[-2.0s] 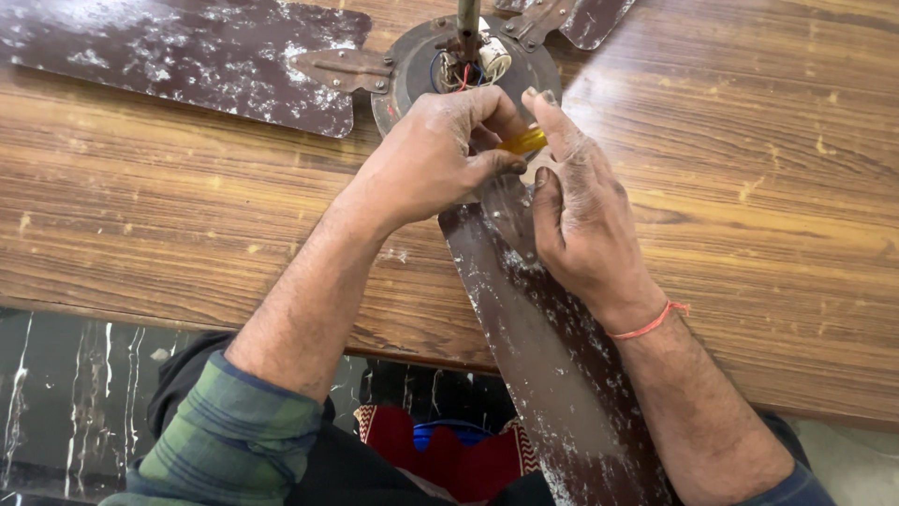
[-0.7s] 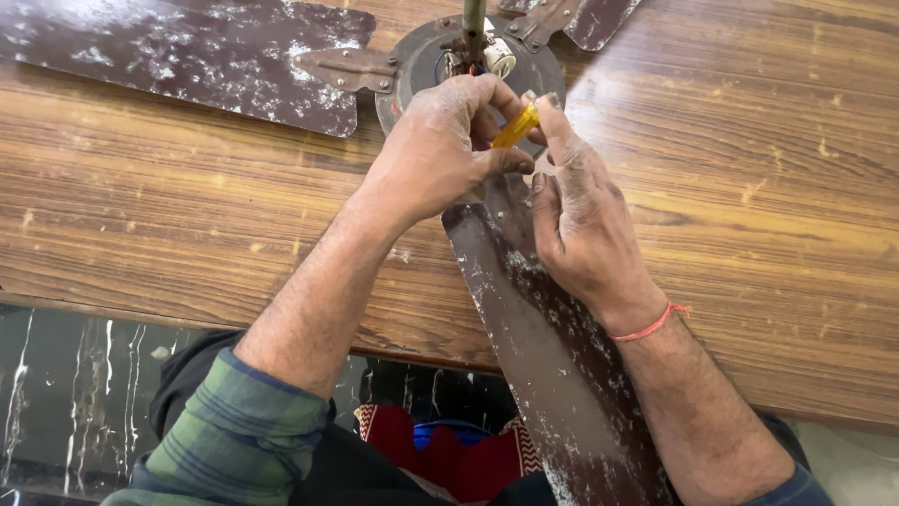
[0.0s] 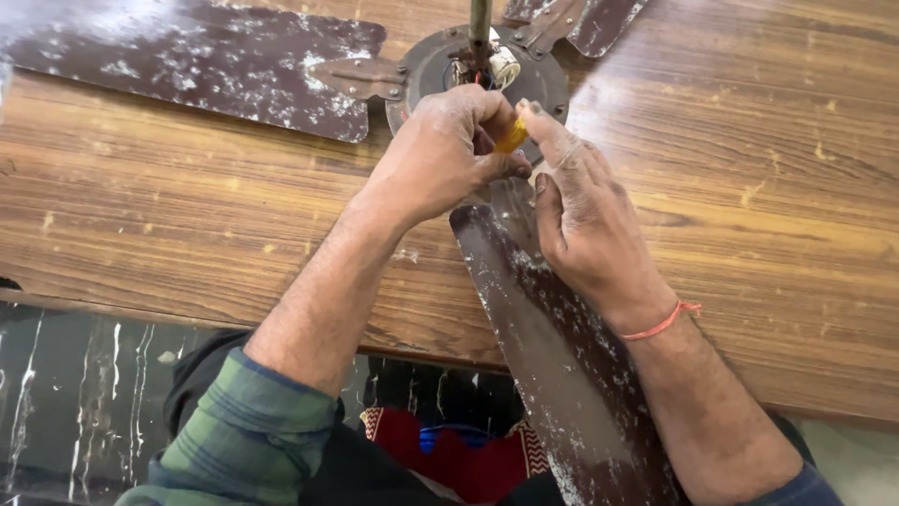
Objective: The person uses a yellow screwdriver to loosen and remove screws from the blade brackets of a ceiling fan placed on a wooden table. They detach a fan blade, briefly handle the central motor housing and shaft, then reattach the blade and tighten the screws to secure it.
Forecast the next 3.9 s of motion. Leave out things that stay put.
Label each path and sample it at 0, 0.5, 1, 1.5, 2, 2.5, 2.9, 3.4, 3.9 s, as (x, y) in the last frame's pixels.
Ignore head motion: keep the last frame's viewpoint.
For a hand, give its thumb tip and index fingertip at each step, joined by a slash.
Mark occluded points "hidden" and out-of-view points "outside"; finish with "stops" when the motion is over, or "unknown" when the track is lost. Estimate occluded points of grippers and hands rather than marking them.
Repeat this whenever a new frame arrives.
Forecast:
yellow screwdriver: (511, 136) (508, 136) (506, 157) (505, 146) (503, 151) (495, 95) (516, 100) (528, 104) (526, 103)
left hand: (523, 160)/(505, 136) (504, 154)/(514, 146) (510, 167)/(504, 140) (497, 164)/(504, 146) (495, 171)/(509, 146) (510, 120)/(515, 86) (510, 124)/(513, 84) (521, 131)/(532, 98) (521, 129)/(531, 90)
right hand: (547, 180)/(530, 109) (541, 182)/(527, 107) (531, 189)/(516, 118) (528, 194)/(522, 125) (530, 192)/(515, 126) (541, 175)/(542, 111) (544, 179)/(538, 119) stops

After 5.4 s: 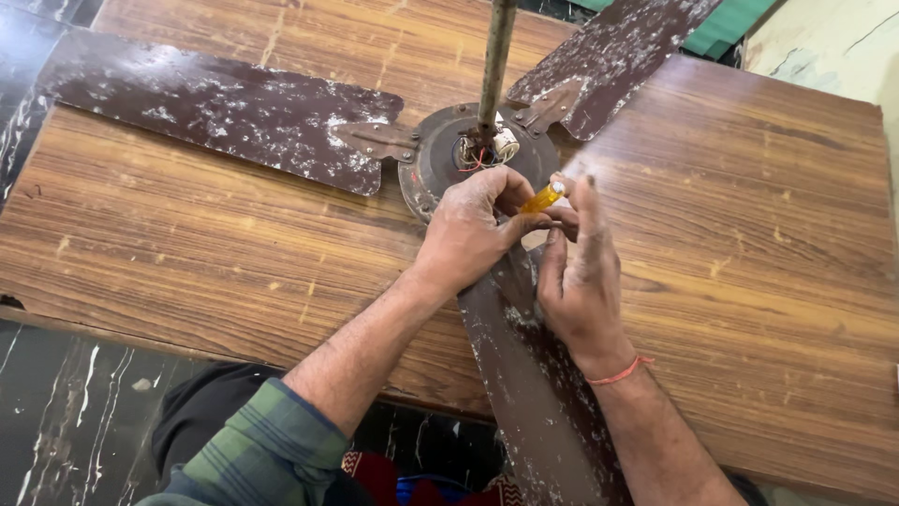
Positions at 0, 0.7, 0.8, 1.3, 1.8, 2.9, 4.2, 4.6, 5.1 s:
yellow screwdriver: (541, 201) (539, 203) (539, 208) (537, 207) (498, 162) (603, 223) (586, 273) stops
left hand: (543, 220)/(528, 198) (525, 217)/(536, 193) (532, 220)/(533, 194) (518, 213)/(533, 190) (488, 188)/(489, 173) (491, 232)/(498, 221) (490, 239)/(496, 221) (488, 234)/(491, 225) (497, 243)/(480, 228)
right hand: (556, 232)/(581, 175) (563, 235)/(553, 183) (562, 233)/(557, 180) (555, 236)/(560, 184) (527, 245)/(531, 200) (587, 226)/(588, 227) (562, 271)/(564, 268) stops

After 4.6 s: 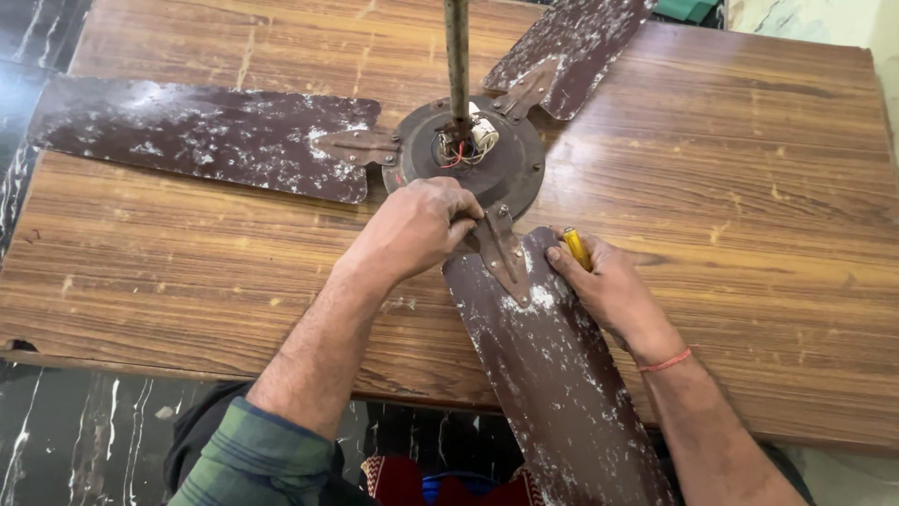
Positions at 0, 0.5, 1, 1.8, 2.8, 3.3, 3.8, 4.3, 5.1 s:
left hand: (472, 223)/(474, 214) (481, 231)/(463, 218) (484, 230)/(460, 219) (474, 233)/(472, 211) (478, 221)/(459, 215) (482, 209)/(459, 208) (501, 205)/(502, 174) (506, 208)/(494, 199) (509, 208)/(498, 201)

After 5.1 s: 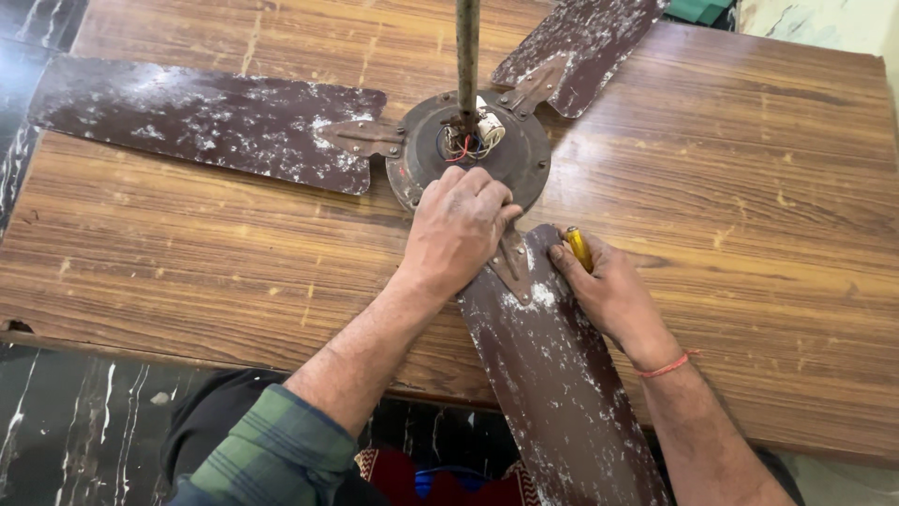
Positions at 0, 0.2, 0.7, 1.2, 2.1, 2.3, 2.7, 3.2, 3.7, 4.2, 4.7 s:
small dark screw: (508, 205) (502, 169) hidden hidden hidden hidden hidden hidden hidden hidden hidden
small dark screw: hidden hidden hidden (475, 211) (480, 207) (478, 207) (477, 187) (399, 193) hidden hidden hidden
left hand: (516, 208)/(504, 200) (501, 172)/(497, 173) (475, 202)/(467, 190) (486, 213)/(469, 206) (497, 206)/(469, 202) (492, 200)/(467, 205) (485, 180)/(464, 208) (400, 195)/(387, 213) (358, 245)/(341, 239) stops
right hand: (553, 249)/(553, 250) (554, 247)/(552, 248) (554, 246)/(556, 250) (555, 245)/(561, 252) (555, 244)/(562, 251) (552, 244)/(563, 251) (554, 245)/(565, 258) (560, 252)/(562, 255) (562, 249)/(561, 254) (560, 248)/(564, 259) (567, 254)/(559, 269)

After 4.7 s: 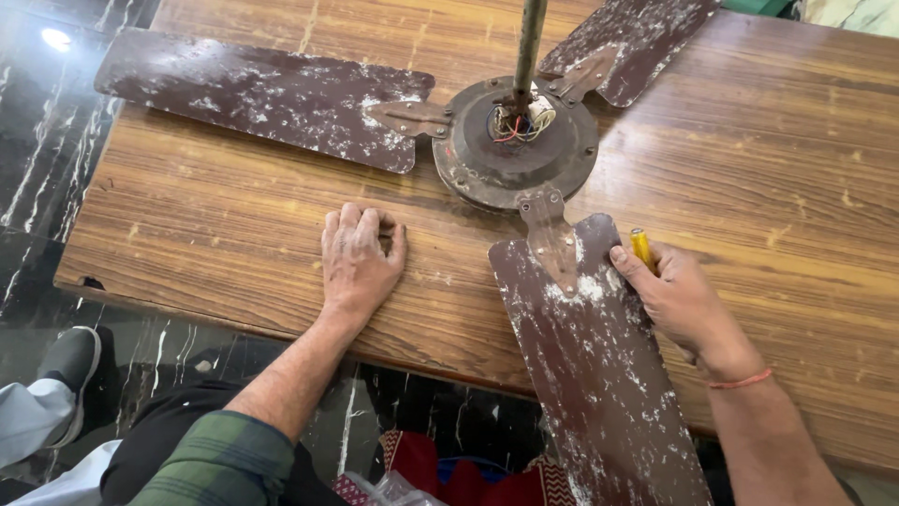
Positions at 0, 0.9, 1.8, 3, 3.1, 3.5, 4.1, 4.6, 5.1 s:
yellow screwdriver: (642, 250) (862, 209) hidden outside (871, 222) (676, 216) (675, 216) (699, 204) (672, 228)
brown paint-flecked fan blade: (597, 375) (746, 310) (789, 224) (761, 188) stops
small dark screw: hidden hidden (363, 263) (357, 234) stops
left hand: (400, 229)/(386, 229) (347, 181)/(346, 195) (363, 261)/(348, 264) (439, 215)/(424, 215) (477, 205)/(472, 213) (515, 197)/(512, 196) (494, 195)/(501, 191) (456, 160)/(457, 163) (439, 128)/(433, 126)
right hand: (615, 252)/(604, 268) (821, 209)/(791, 224) outside (865, 236)/(875, 224) (828, 215)/(832, 205) (652, 217)/(641, 207) (647, 207)/(639, 200) (679, 195)/(681, 178) (662, 236)/(659, 211)

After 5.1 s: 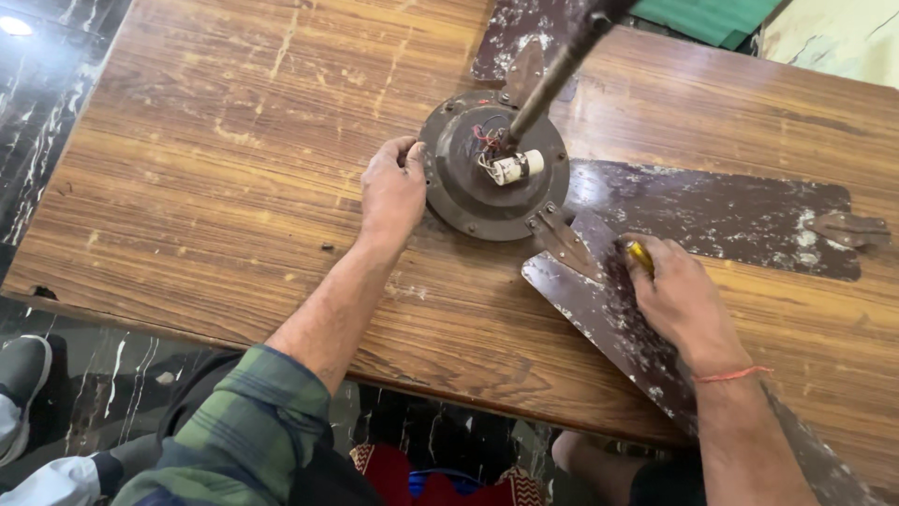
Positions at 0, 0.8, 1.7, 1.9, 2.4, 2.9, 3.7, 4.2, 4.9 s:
yellow screwdriver: (641, 256) (625, 293) (621, 269) (616, 247) (592, 230) (568, 223) (554, 213) (555, 214) (530, 222)
left hand: (418, 147)/(412, 144) (461, 218)/(443, 170) (518, 276)/(443, 196) (524, 272)/(446, 193) (529, 269)/(459, 168) (530, 263)/(462, 166) (528, 256)/(465, 165) (513, 242)/(431, 194) (529, 235)/(535, 262)
right hand: (632, 263)/(629, 238) (618, 296)/(621, 271) (600, 256)/(611, 259) (581, 242)/(587, 258) (567, 226)/(578, 224) (557, 217)/(572, 217) (534, 206)/(566, 215) (538, 208)/(570, 215) (523, 213)/(573, 215)

